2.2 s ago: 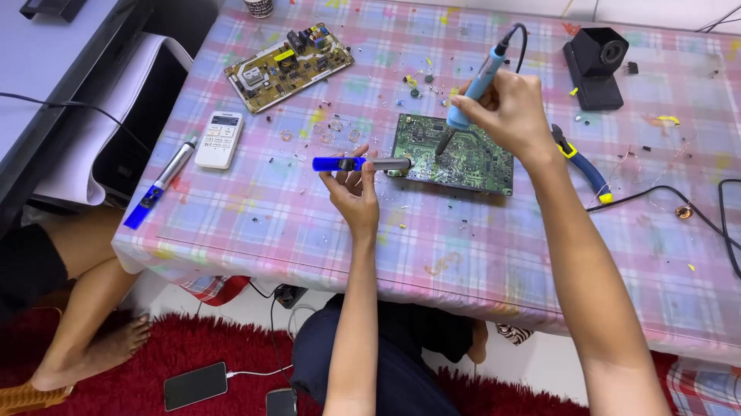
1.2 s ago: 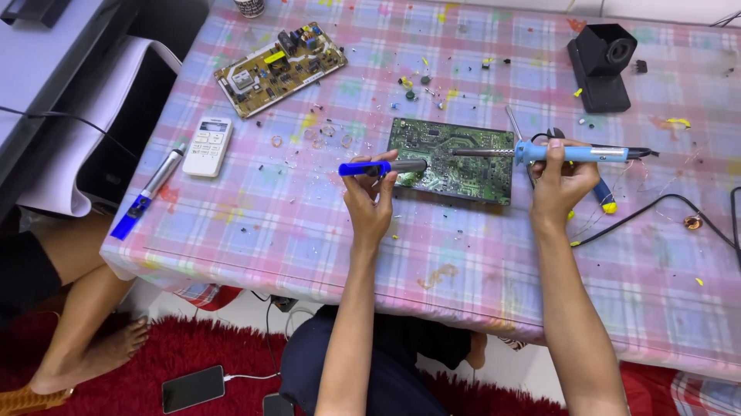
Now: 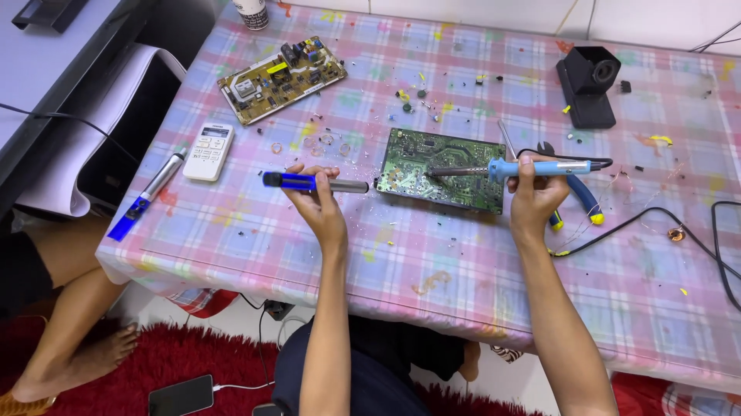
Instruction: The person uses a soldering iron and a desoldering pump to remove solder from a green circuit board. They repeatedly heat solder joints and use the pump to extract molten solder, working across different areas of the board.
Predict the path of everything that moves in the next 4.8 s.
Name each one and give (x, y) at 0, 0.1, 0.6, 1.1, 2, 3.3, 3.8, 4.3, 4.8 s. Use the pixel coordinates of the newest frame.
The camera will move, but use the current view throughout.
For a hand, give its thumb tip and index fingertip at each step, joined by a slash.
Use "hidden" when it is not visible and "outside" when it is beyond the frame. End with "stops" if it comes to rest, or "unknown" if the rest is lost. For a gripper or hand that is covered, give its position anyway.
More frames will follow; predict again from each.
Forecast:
light blue soldering iron: (512, 169) (512, 169) (512, 169) (510, 167) (460, 129) (505, 164) (492, 128) (465, 112) (460, 109)
blue and silver desoldering pump: (317, 183) (315, 177) (325, 163) (330, 154) (343, 170) (353, 168) stops
left hand: (320, 173)/(301, 167) (314, 166)/(297, 162) (292, 155)/(329, 165) (327, 146)/(312, 150) (352, 161)/(340, 159) (364, 168)/(346, 157) stops
right hand: (525, 154)/(522, 160) (526, 156)/(524, 161) (529, 153)/(525, 160) (528, 150)/(523, 158) (447, 126)/(453, 127) (520, 148)/(516, 156) (490, 111)/(495, 121) (459, 101)/(466, 107) (451, 101)/(454, 106)

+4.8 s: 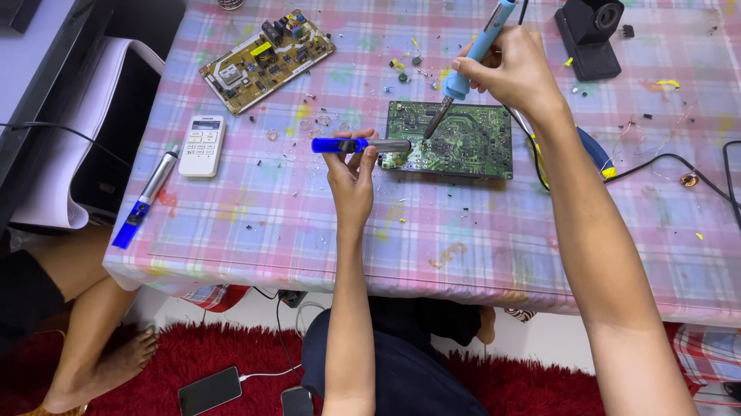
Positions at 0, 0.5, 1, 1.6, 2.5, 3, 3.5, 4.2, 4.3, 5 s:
light blue soldering iron: (465, 72) (467, 76) (468, 80) (513, 126) (512, 144) (507, 157) (489, 184) (509, 153) (512, 143) (511, 132)
right hand: (456, 63)/(459, 68) (459, 69)/(462, 71) (458, 77)/(458, 77) (522, 110)/(518, 124) (527, 130)/(524, 138) (515, 144)/(518, 152) (489, 180)/(497, 187) (516, 149)/(523, 148) (520, 135)/(527, 136) (528, 114)/(525, 124)

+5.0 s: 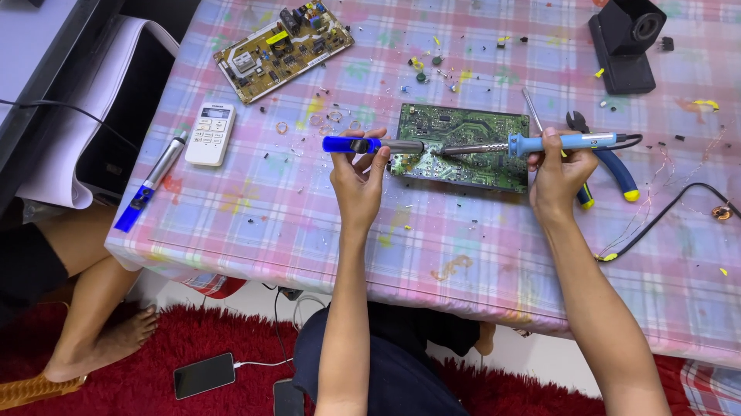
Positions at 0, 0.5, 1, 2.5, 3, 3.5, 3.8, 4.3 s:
blue and silver desoldering pump: (373, 146) (377, 147) (378, 149) (384, 152) (386, 152) (388, 151) (399, 146) (363, 157)
left hand: (386, 148)/(362, 137) (388, 150)/(365, 138) (389, 151)/(366, 140) (396, 156)/(374, 143) (397, 157)/(375, 145) (401, 156)/(379, 145) (417, 155)/(400, 139) (378, 154)/(358, 147)

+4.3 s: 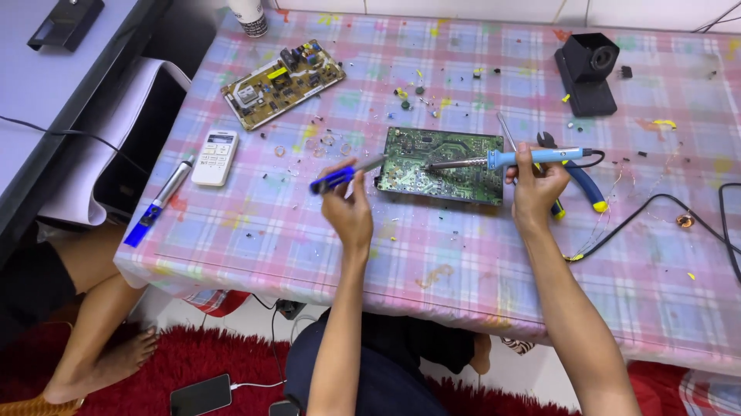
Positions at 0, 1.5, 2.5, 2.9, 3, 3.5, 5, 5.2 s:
light blue soldering iron: (506, 158) (500, 159) (500, 157) (476, 117) (470, 115) (450, 116) stops
blue and silver desoldering pump: (348, 173) (333, 177) (333, 178) (325, 178) (323, 177) (318, 165) (343, 165) (360, 170)
left hand: (362, 170)/(344, 165) (343, 175)/(320, 173) (342, 175)/(320, 172) (335, 173)/(316, 167) (332, 173)/(314, 167) (312, 158)/(324, 151) (356, 168)/(336, 155) (371, 175)/(354, 160)
right hand: (521, 141)/(519, 153) (515, 142)/(513, 150) (514, 139)/(512, 151) (468, 110)/(474, 108) (460, 110)/(467, 109) (440, 119)/(444, 111) (440, 122)/(441, 112) (443, 116)/(449, 111)

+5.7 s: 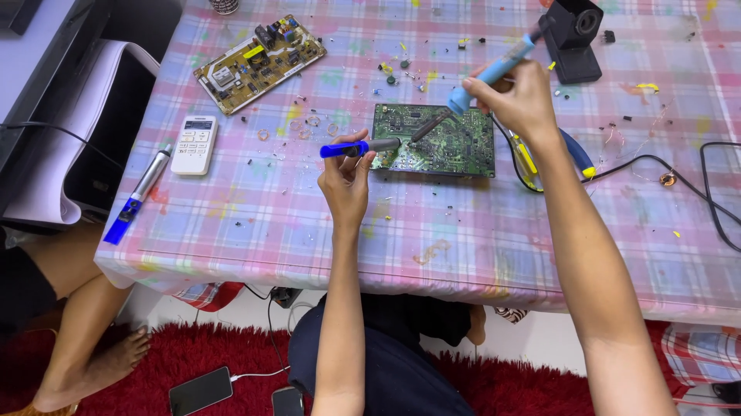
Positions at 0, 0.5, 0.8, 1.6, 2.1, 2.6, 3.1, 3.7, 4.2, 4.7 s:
light blue soldering iron: (472, 89) (494, 122) (493, 124) (495, 128) (492, 128) (480, 97) (449, 74) (439, 79) stops
blue and silver desoldering pump: (361, 148) (364, 146) (365, 146) (319, 146) (317, 150) (322, 149) (308, 150) (313, 151) (306, 153) (306, 140)
left hand: (371, 153)/(354, 139) (373, 150)/(356, 139) (375, 150)/(358, 139) (332, 143)/(311, 140) (325, 149)/(305, 145) (331, 150)/(313, 142) (316, 149)/(299, 141) (322, 149)/(302, 141) (278, 163)/(315, 158) (303, 136)/(291, 147)
right hand: (467, 83)/(471, 83) (496, 109)/(499, 111) (496, 111)/(500, 114) (505, 113)/(506, 117) (503, 113)/(505, 117) (477, 86)/(480, 88) (440, 69)/(448, 70) (429, 83)/(434, 77) (426, 84)/(431, 78) (426, 77)/(429, 72)

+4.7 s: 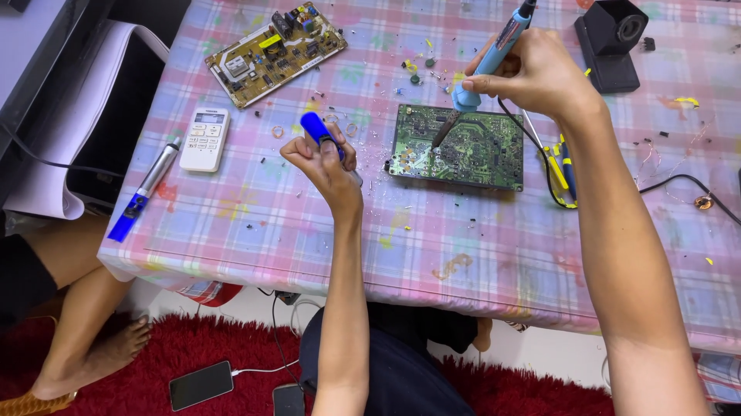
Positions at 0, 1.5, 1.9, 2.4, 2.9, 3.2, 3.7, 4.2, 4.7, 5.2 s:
light blue soldering iron: (477, 81) (526, 143) (526, 143) (502, 114) (499, 108) (528, 130) (530, 131) (529, 132) (491, 97) (476, 94)
blue and silver desoldering pump: (330, 146) (380, 152) (381, 154) (366, 157) (360, 163) (372, 161) stops
left hand: (327, 142)/(313, 153) (395, 155)/(376, 146) (396, 156)/(378, 147) (380, 160)/(363, 148) (374, 165)/(359, 153) (387, 164)/(373, 150) (385, 163)/(369, 149) stops
right hand: (465, 84)/(469, 79) (537, 126)/(538, 132) (537, 126)/(536, 133) (496, 101)/(502, 104) (497, 99)/(501, 101) (537, 114)/(536, 121) (543, 116)/(544, 125) (542, 115)/(542, 125) (482, 98)/(486, 97) (460, 98)/(468, 96)

